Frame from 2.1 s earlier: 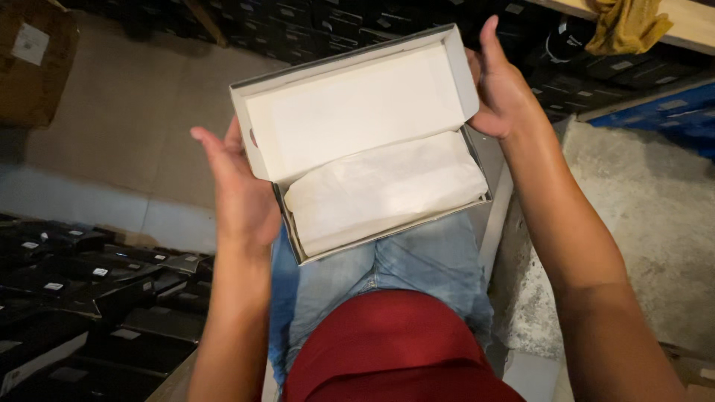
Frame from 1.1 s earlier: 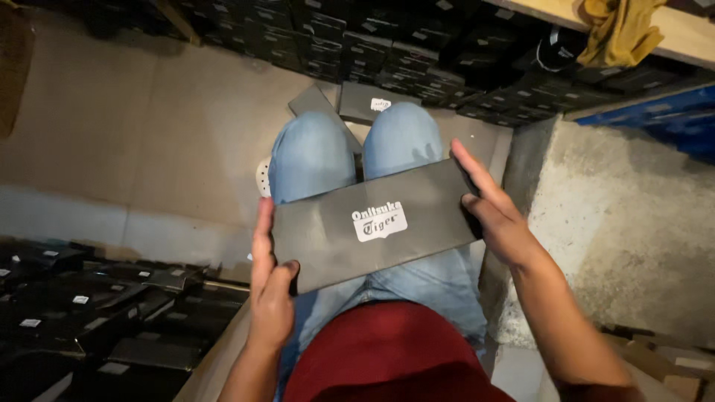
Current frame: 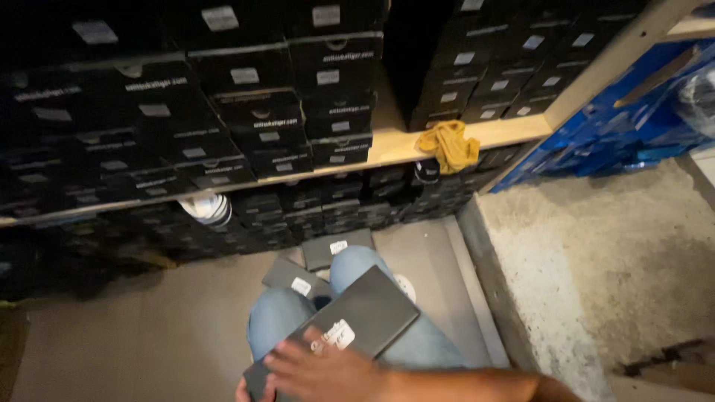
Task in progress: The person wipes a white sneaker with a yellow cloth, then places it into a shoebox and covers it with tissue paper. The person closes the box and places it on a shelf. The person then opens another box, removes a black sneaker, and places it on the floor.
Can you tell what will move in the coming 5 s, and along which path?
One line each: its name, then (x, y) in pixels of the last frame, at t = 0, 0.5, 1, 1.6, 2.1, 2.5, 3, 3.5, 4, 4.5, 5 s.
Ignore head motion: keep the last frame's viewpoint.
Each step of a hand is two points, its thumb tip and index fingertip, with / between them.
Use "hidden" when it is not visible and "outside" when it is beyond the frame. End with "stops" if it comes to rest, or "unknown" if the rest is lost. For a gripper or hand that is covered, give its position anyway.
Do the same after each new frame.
black Onitsuka Tiger shoebox: (335, 333) (346, 285) (332, 268) (356, 259) (403, 271) (429, 188) (412, 174) (414, 176) (403, 171) (444, 272) (465, 261)
left hand: (250, 387)/(235, 383) (307, 325)/(266, 287) (266, 290)/(294, 292) (295, 301)/(282, 272) (418, 329)/(388, 307) (421, 344)/(400, 307) (417, 342)/(396, 304) (416, 341)/(397, 303) (416, 312)/(393, 276) (411, 144)/(400, 113) (405, 74)/(398, 87)
right hand: outside/(273, 381) (374, 306)/(338, 260) (381, 216)/(361, 222) (410, 265)/(418, 212) (433, 263)/(396, 268) (429, 232)/(463, 187) (430, 201)/(436, 172) (439, 192)/(432, 184) (420, 189)/(423, 167) (475, 289)/(468, 275) (496, 281)/(476, 272)

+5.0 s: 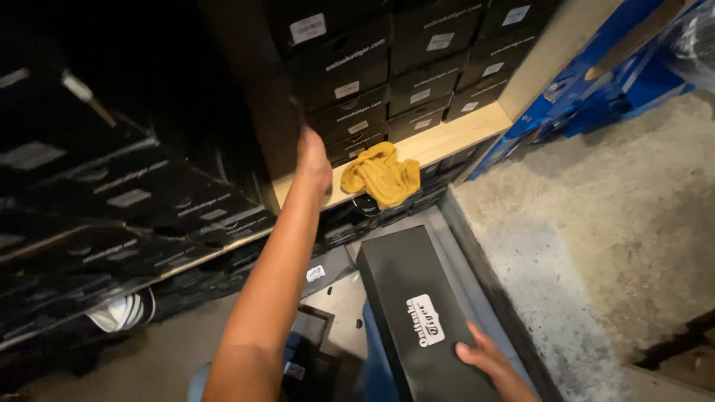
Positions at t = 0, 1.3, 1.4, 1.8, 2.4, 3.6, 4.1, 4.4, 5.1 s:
black Onitsuka Tiger shoebox: (422, 318) (331, 224) (324, 235) (333, 228) (310, 218) (276, 122) (268, 107) hidden hidden
left hand: (294, 110)/(307, 111) (332, 292)/(298, 262) (316, 299)/(291, 267) (329, 295)/(306, 263) (352, 306)/(317, 273) (294, 182)/(295, 163) (308, 177)/(307, 160) (314, 170)/(296, 159) (301, 149)/(297, 143)
right hand: (458, 349)/(441, 324) (350, 242)/(352, 210) (341, 244)/(347, 212) (339, 236)/(341, 206) (374, 250)/(372, 216) (305, 181)/(286, 162) (286, 140)/(284, 123) (244, 124)/(257, 111) (244, 119)/(264, 113)

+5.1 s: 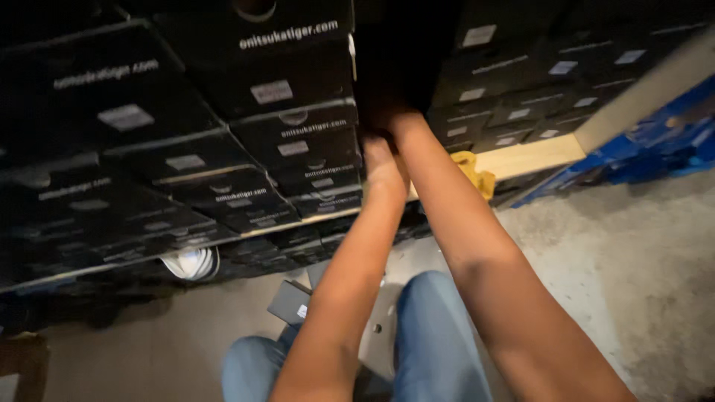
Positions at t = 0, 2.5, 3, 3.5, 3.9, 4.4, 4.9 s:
black Onitsuka Tiger shoebox: (290, 304) (290, 304) (290, 304) (268, 315) (283, 316) (257, 313) (274, 321)
left hand: (389, 147)/(383, 141) outside (192, 347)/(197, 341) (201, 345)/(205, 338) (186, 343)/(199, 334) (199, 346)/(202, 338) (191, 336)/(196, 332)
right hand: (350, 108)/(365, 108) (376, 203)/(383, 189) (347, 371)/(347, 339) (319, 351)/(317, 324) (304, 334)/(311, 322) (295, 319)/(301, 329) (288, 314)/(316, 315)

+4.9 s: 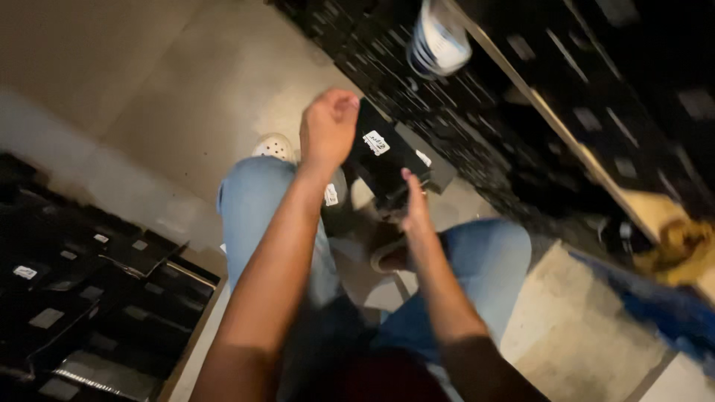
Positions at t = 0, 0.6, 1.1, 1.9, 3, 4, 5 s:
black Onitsuka Tiger shoebox: (382, 151) (474, 316) outside (433, 346) (443, 348) (439, 369) (440, 381)
white tissue paper: hidden hidden outside outside outside (487, 369) (494, 394)
left hand: (360, 104)/(359, 102) (438, 307)/(425, 247) (382, 398)/(401, 371) (317, 369)/(352, 369) (435, 300)/(451, 266) outside/(451, 378) outside/(449, 384)
right hand: (404, 161)/(401, 177) (524, 334)/(503, 316) outside/(535, 384) (494, 305)/(483, 291) (472, 394)/(502, 353) (478, 387)/(486, 348) (470, 396)/(488, 356)

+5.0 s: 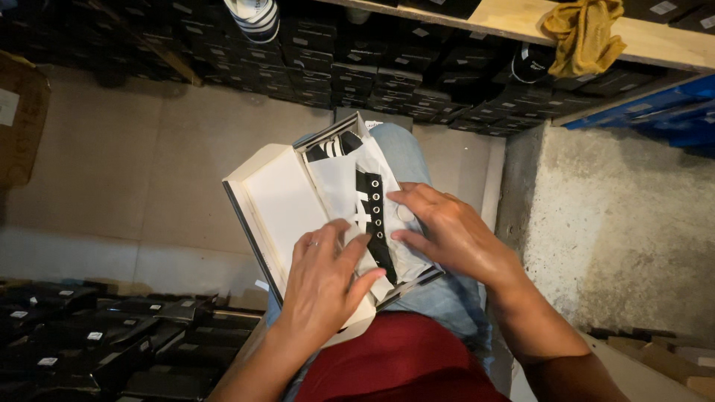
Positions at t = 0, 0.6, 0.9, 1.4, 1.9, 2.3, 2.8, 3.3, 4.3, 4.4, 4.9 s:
black Onitsuka Tiger shoebox: (337, 229) (330, 231) (330, 231) (333, 230) (332, 232) (329, 233) (336, 230) (320, 216) (267, 215) (243, 223) (225, 234)
black sneaker with white stripes: (366, 207) (366, 207) (366, 207) (366, 207) (366, 207) (366, 207) (339, 215) (335, 205) (452, 123) (423, 124) (349, 162)
white tissue paper: (341, 195) (337, 189) (334, 190) (326, 222) (315, 242) (313, 244) (315, 239) (268, 214) (246, 213) (217, 221) (195, 233)
left hand: (384, 279)/(366, 238) (370, 222)/(364, 205) (367, 211)/(351, 210) (320, 216)/(308, 220) (302, 229)/(306, 196) (301, 241)/(287, 192) (306, 240)/(282, 190) (368, 256)/(327, 201) (283, 271)/(231, 237) (266, 284)/(213, 253) (255, 289)/(199, 265)
right hand: (397, 243)/(392, 202) (375, 253)/(392, 218) (375, 245)/(393, 226) (372, 215)/(381, 172) (380, 183)/(382, 168) (359, 164)/(353, 139) (339, 208)/(357, 174) (353, 184)/(367, 192) (500, 103)/(478, 98) (462, 100)/(450, 102) (359, 153)/(368, 161)

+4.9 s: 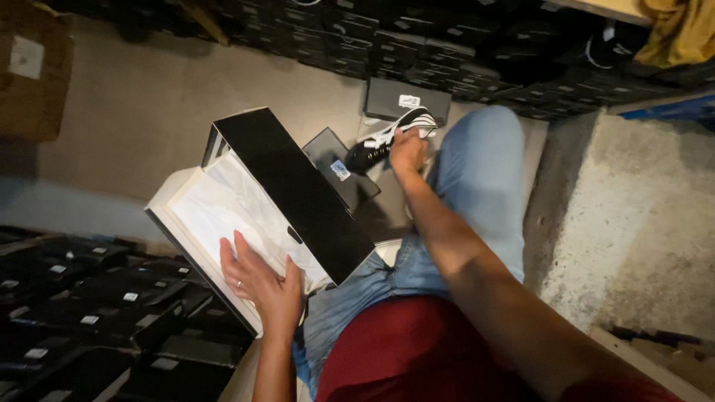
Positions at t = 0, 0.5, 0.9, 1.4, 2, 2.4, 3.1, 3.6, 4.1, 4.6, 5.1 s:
black Onitsuka Tiger shoebox: (263, 212) (265, 217) (282, 196) (281, 199) (295, 190) (336, 181) (301, 199) (326, 204) (298, 194) (295, 201) (299, 194)
black sneaker with white stripes: (389, 140) (396, 140) (419, 152) (392, 123) (380, 128) (380, 128) (380, 128) (380, 128) (380, 128) (380, 128) hidden
black sneaker with white stripes: hidden hidden hidden hidden hidden (323, 127) (323, 127) (323, 127) (323, 127) (323, 195) (313, 220)
white tissue paper: (237, 212) (232, 217) (257, 196) (258, 196) (309, 177) (366, 175) (315, 197) (319, 188) (480, 172) (414, 183) (414, 183)
left hand: (292, 269)/(237, 242) (290, 274)/(238, 242) (305, 255)/(257, 219) (301, 252)/(258, 219) (341, 240)/(285, 197) (359, 238)/(326, 172) (289, 261)/(240, 198) (317, 215)/(254, 110) (556, 173)/(566, 70) (361, 275)/(335, 267) (316, 254)/(297, 272)
right hand: (398, 130)/(407, 139) (406, 130)/(411, 138) (429, 143)/(433, 150) (398, 126)/(411, 115) (323, 220)/(337, 123) (399, 184)/(411, 138) (369, 211)/(378, 160) (385, 195)/(379, 160) (375, 202)/(367, 173) (390, 197)/(383, 182) (388, 207)/(382, 196)

